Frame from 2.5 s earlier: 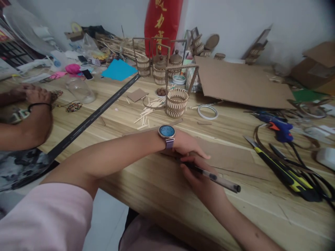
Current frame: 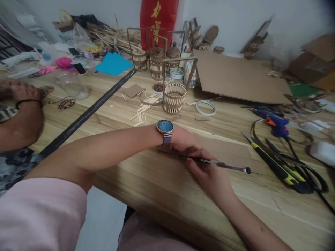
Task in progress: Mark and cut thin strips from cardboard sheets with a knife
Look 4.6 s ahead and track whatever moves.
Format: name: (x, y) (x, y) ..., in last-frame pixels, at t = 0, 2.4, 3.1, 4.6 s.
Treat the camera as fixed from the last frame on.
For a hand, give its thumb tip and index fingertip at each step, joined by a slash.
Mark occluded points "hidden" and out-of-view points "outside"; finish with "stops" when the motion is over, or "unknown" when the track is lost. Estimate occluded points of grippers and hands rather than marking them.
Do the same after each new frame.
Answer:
black and clear pen: (216, 164) (217, 130) stops
yellow and black utility knife: (280, 166) (280, 166) (293, 168) (265, 178)
marked cardboard sheet: (222, 156) (222, 156) (217, 154) (206, 151)
wide cardboard strip: (220, 140) (220, 140) (217, 135) (206, 132)
left hand: (182, 150)/(197, 157) (211, 176)/(203, 157) (209, 174)/(200, 148) (204, 171)/(199, 145)
right hand: (188, 158)/(188, 160) (291, 192)/(271, 184) (286, 159)/(274, 158) (254, 165)/(239, 162)

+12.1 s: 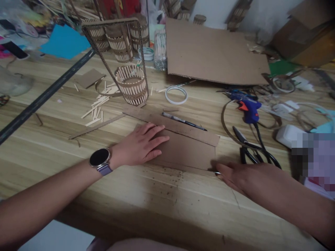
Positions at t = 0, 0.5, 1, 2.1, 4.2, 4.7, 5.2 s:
yellow and black utility knife: hidden hidden (232, 178) (176, 161) (220, 171) (223, 173) (227, 174)

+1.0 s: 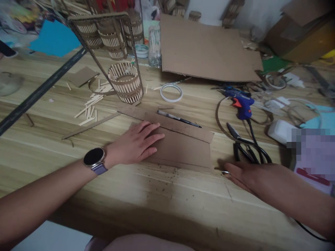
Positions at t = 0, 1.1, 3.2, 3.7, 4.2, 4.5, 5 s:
yellow and black utility knife: (226, 173) (171, 158) (215, 167) (218, 168) (221, 170) (223, 170) (160, 162)
wide cardboard strip: (166, 123) (166, 123) (166, 123) (166, 123) (166, 123) (173, 127) (174, 128)
left hand: (155, 148)/(162, 136) (158, 147)/(164, 135) (156, 146)/(163, 135) (155, 146)/(163, 135) (157, 145)/(164, 135) (164, 148)/(171, 142) (169, 144)/(172, 133)
right hand: (229, 171)/(233, 177) (172, 159)/(179, 162) (215, 167)/(218, 171) unknown

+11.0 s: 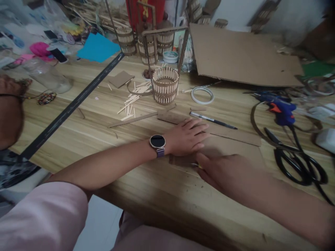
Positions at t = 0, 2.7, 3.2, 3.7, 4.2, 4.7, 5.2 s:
yellow and black utility knife: (198, 165) hidden hidden (236, 168) (219, 172) (252, 202) (300, 190)
marked cardboard sheet: (216, 150) (216, 150) (216, 150) (216, 150) (217, 156) (204, 179) (201, 170)
left hand: (202, 146)/(206, 135) (203, 147)/(209, 134) (202, 146)/(209, 135) (202, 148)/(208, 136) (208, 147)/(198, 138) (203, 163)/(199, 163) (193, 150)/(182, 146)

